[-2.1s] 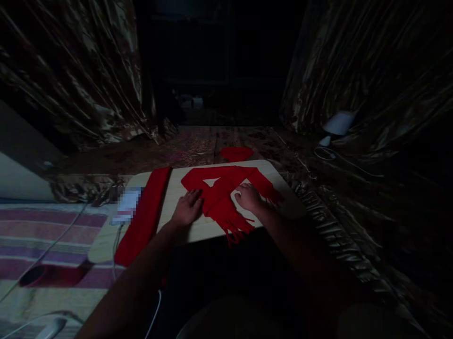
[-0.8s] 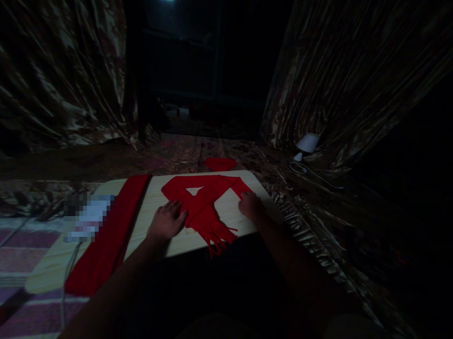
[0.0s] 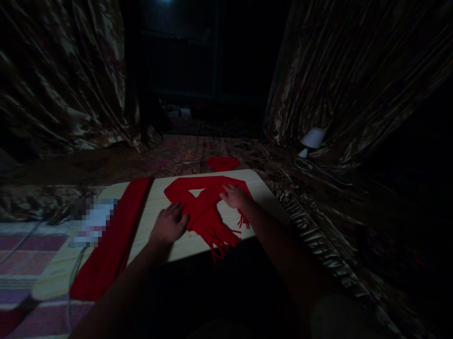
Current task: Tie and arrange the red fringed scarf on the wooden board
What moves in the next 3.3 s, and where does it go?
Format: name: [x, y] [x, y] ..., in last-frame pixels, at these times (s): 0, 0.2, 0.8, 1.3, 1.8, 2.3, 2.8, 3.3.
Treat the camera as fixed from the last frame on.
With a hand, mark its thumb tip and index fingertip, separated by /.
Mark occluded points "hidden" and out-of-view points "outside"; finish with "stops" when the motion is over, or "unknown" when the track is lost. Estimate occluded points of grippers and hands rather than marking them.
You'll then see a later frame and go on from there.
right hand: [222, 194]/[224, 186] [215, 195]/[219, 185] [245, 196]/[239, 196] [246, 209]/[239, 210] [246, 206]/[238, 206] [250, 202]/[241, 201] [256, 203]/[247, 201] [257, 204]/[256, 204]

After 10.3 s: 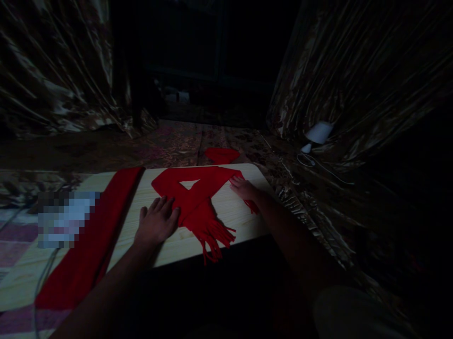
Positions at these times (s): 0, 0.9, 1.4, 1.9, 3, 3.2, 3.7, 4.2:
right hand: [233, 186]/[231, 180] [235, 196]/[236, 185] [236, 196]/[236, 185] [236, 196]/[236, 185] [236, 196]/[236, 184] [236, 196]/[236, 184] [222, 189]/[220, 190] [198, 198]/[193, 193]

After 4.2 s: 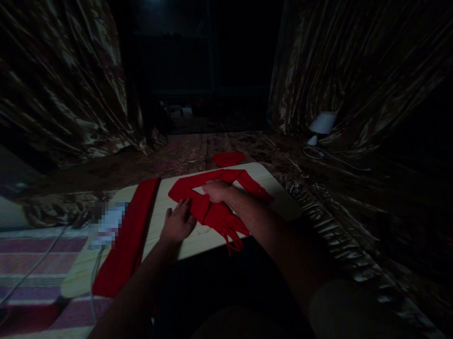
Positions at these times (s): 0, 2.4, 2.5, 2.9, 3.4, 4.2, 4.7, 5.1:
red fringed scarf: [211, 180] [201, 183] [200, 182] [201, 183] [205, 181] [206, 183] [208, 183] [210, 188]
left hand: [192, 214]/[191, 201] [180, 210]/[189, 211] [179, 209]/[187, 213] [186, 212]/[175, 204] [178, 199]/[172, 201] [176, 201]/[172, 202] [177, 200]/[169, 200] [173, 197]/[169, 194]
right hand: [209, 199]/[204, 195] [244, 176]/[241, 171] unknown

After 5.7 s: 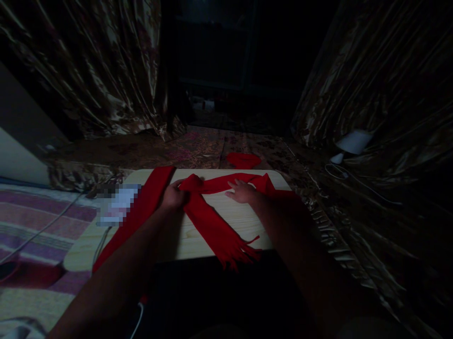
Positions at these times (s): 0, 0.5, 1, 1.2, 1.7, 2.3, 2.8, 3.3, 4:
red fringed scarf: [219, 184] [222, 179] [221, 179] [221, 178] [220, 179] [223, 178] [223, 177] [221, 176] [225, 176]
left hand: [190, 188]/[187, 181] [193, 181]/[188, 175] [192, 184]/[188, 175] [193, 186]/[188, 177] [192, 183]/[192, 182] [193, 188]/[193, 183] [206, 185]/[206, 173] [210, 188]/[207, 177] [202, 188]/[203, 181]
right hand: [226, 193]/[229, 180] [233, 187]/[238, 177] [233, 187]/[238, 178] [233, 187]/[235, 177] [223, 196]/[223, 185] [240, 185]/[244, 175] [228, 189]/[231, 178] [228, 186]/[231, 176] [203, 220]/[208, 214]

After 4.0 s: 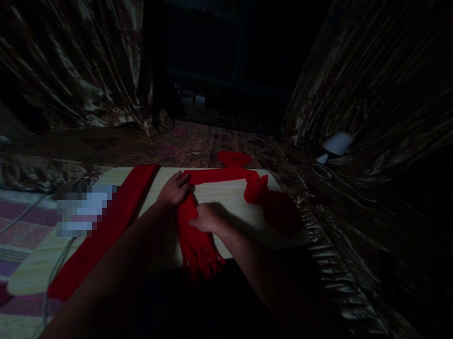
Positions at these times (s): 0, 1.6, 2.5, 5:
left hand: [189, 188]/[191, 180] [175, 184]/[173, 168] unknown
right hand: [189, 224]/[195, 217] [241, 190]/[241, 186] [245, 182]/[239, 178] unknown

